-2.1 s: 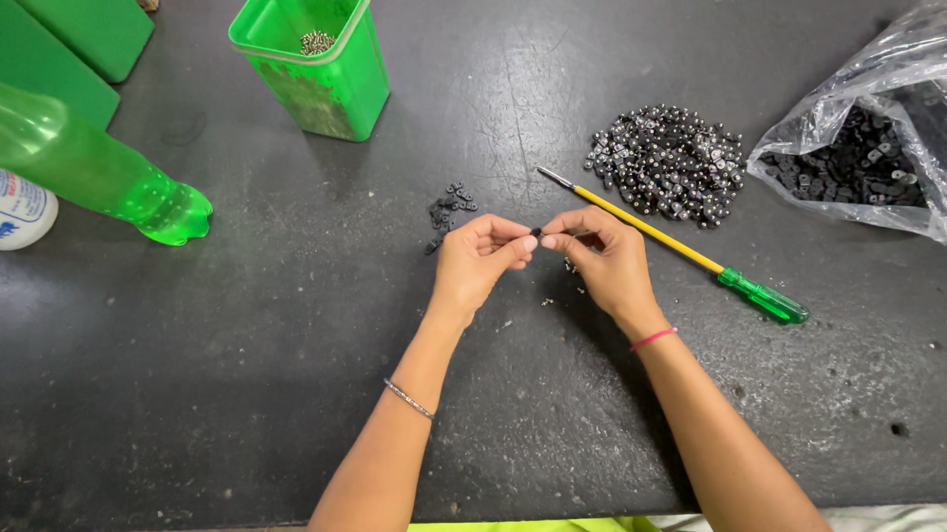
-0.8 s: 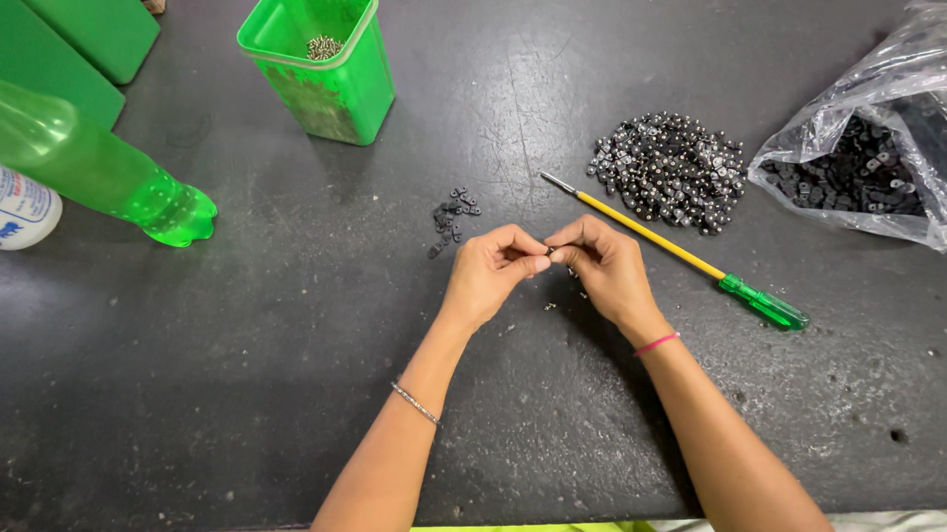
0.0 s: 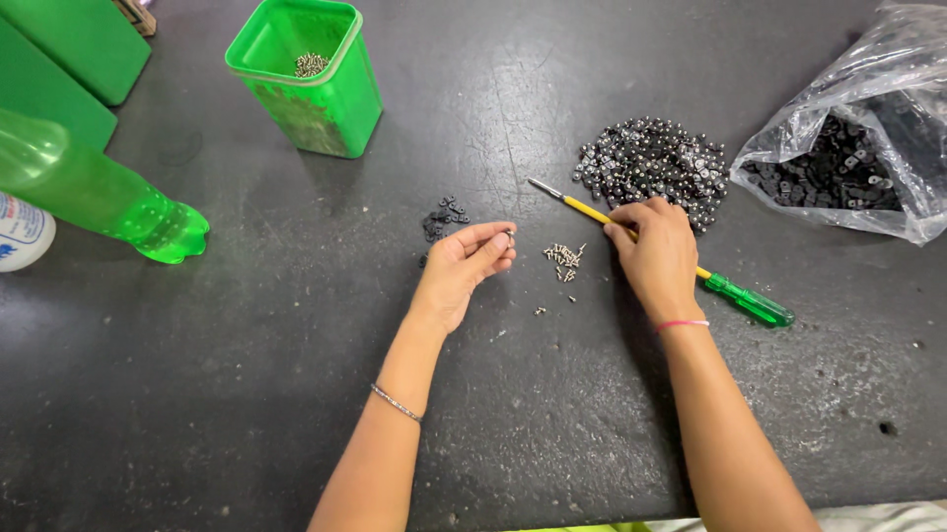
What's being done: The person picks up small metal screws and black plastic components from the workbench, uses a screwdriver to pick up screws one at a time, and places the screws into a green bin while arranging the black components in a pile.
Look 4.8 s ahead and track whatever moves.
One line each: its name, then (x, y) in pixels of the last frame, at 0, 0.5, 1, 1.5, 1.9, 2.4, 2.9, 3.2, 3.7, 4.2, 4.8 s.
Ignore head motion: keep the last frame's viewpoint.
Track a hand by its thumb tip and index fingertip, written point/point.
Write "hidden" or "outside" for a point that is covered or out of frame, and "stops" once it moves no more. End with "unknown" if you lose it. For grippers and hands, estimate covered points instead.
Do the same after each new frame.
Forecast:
yellow screwdriver with green handle: (661, 253) (616, 252) (618, 255) (621, 256) (623, 251) (624, 249) stops
small black component with screw: (509, 233) (461, 214) (461, 218) (465, 222) (467, 224) (467, 224) (465, 223) (470, 223) stops
left hand: (501, 240)/(511, 228) (455, 217)/(464, 206) (459, 221)/(465, 211) (465, 226)/(469, 214) (467, 227)/(471, 216) (467, 229)/(471, 216) (468, 227)/(472, 216) (470, 228)/(474, 216) stops
right hand: (606, 226)/(612, 218) (552, 240)/(558, 230) (549, 248)/(557, 235) (551, 251)/(564, 240) (558, 240)/(563, 236) (556, 242)/(571, 232) (558, 243)/(574, 236) (562, 238)/(571, 234) (563, 245)/(577, 233) (566, 243)/(579, 233) (569, 234)/(578, 235)

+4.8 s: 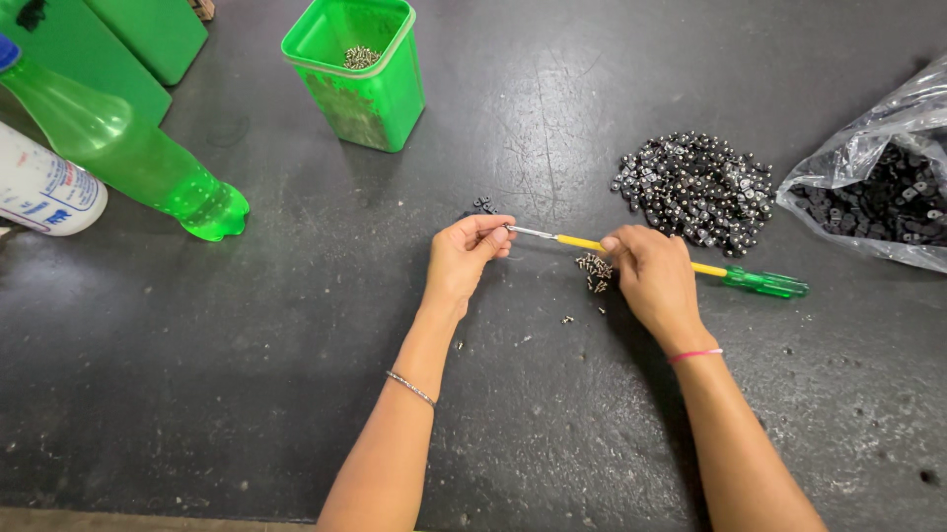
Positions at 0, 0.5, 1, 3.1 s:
yellow screwdriver with green handle: (658, 259) (670, 257) (702, 268) (702, 268)
small black component with screw: (505, 228) (507, 227) (557, 266) hidden
left hand: (504, 231)/(511, 219) (506, 231)/(512, 218) (553, 264)/(554, 234) unknown
right hand: (601, 245)/(610, 247) (613, 239)/(615, 236) (569, 269)/(563, 257) (696, 196)/(695, 184)

